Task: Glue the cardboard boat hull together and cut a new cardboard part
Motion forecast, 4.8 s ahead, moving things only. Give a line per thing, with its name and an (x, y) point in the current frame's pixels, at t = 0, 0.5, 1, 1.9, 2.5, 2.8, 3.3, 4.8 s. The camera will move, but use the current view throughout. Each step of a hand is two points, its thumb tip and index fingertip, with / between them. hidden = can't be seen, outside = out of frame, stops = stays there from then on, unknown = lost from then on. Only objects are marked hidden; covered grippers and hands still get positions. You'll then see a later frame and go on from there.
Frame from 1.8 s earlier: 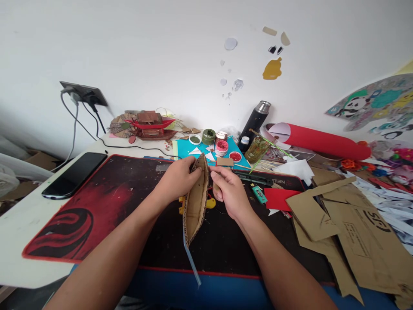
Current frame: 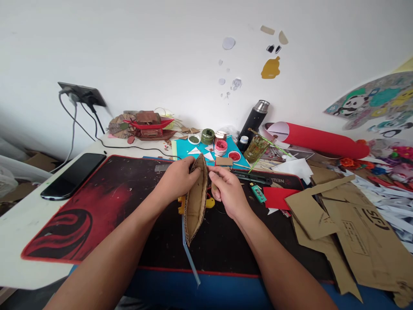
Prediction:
cardboard boat hull: (196, 201) (196, 201) (196, 200) (196, 200) (197, 200) (197, 200) (196, 199) (202, 194)
left hand: (198, 168)/(194, 172) (198, 168)/(194, 172) (198, 168)/(193, 172) (198, 168)/(194, 172) (198, 168)/(194, 172) (198, 168)/(193, 172) (198, 168)/(193, 172) (206, 156)/(201, 161)
right hand: (208, 171)/(204, 169) (209, 172)/(203, 168) (209, 172)/(203, 168) (208, 172)/(203, 168) (207, 172)/(203, 168) (207, 172)/(203, 169) (207, 172)/(203, 168) (214, 165)/(210, 165)

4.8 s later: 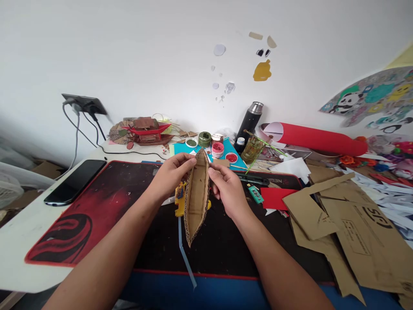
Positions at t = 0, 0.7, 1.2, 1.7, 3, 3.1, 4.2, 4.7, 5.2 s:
cardboard boat hull: (197, 196) (195, 197) (195, 196) (195, 195) (198, 196) (197, 196) (194, 178) (200, 170) (199, 171)
left hand: (200, 158)/(195, 163) (201, 159)/(196, 166) (200, 159)/(195, 165) (199, 161)/(198, 161) (200, 162)/(199, 164) (200, 162)/(199, 164) (186, 149)/(188, 151) (203, 168)/(205, 170) (202, 172)/(204, 173)
right hand: (208, 167)/(205, 167) (207, 168)/(204, 169) (207, 168)/(202, 168) (207, 169)/(203, 169) (207, 169)/(202, 170) (207, 169)/(203, 169) (203, 170)/(199, 178) (207, 169)/(205, 177) (207, 168)/(206, 179)

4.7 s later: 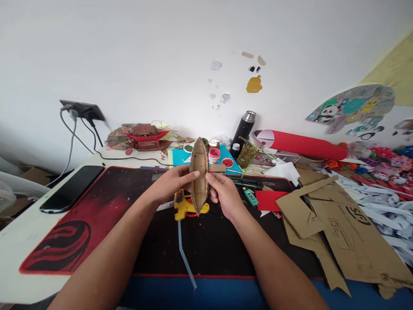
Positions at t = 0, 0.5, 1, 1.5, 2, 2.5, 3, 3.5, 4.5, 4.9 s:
left hand: (202, 172)/(203, 174) (202, 176)/(203, 177) (202, 175)/(202, 179) (202, 170)/(197, 174) (202, 174)/(199, 180) (199, 175)/(198, 179) (202, 177)/(199, 179) (204, 177)/(202, 179) (202, 174)/(199, 182) (202, 175)/(199, 182)
right hand: (206, 173)/(204, 181) (206, 173)/(205, 183) (206, 173)/(206, 182) (204, 174)/(203, 180) (206, 173)/(209, 183) (207, 173)/(211, 184) (205, 174)/(209, 184) (207, 173)/(208, 181) (208, 173)/(213, 184) (208, 173)/(213, 183)

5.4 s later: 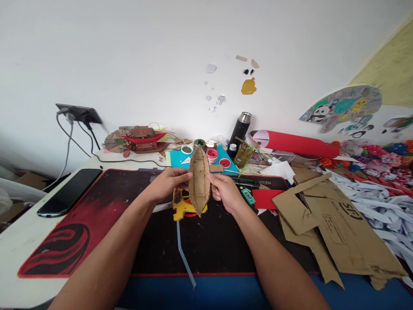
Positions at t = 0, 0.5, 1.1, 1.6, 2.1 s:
left hand: (199, 175)/(197, 182) (200, 175)/(198, 180) (198, 170)/(195, 174) stops
right hand: (206, 173)/(211, 184) (206, 172)/(207, 182) (204, 174)/(201, 179) (205, 175)/(206, 183) (206, 175)/(207, 182)

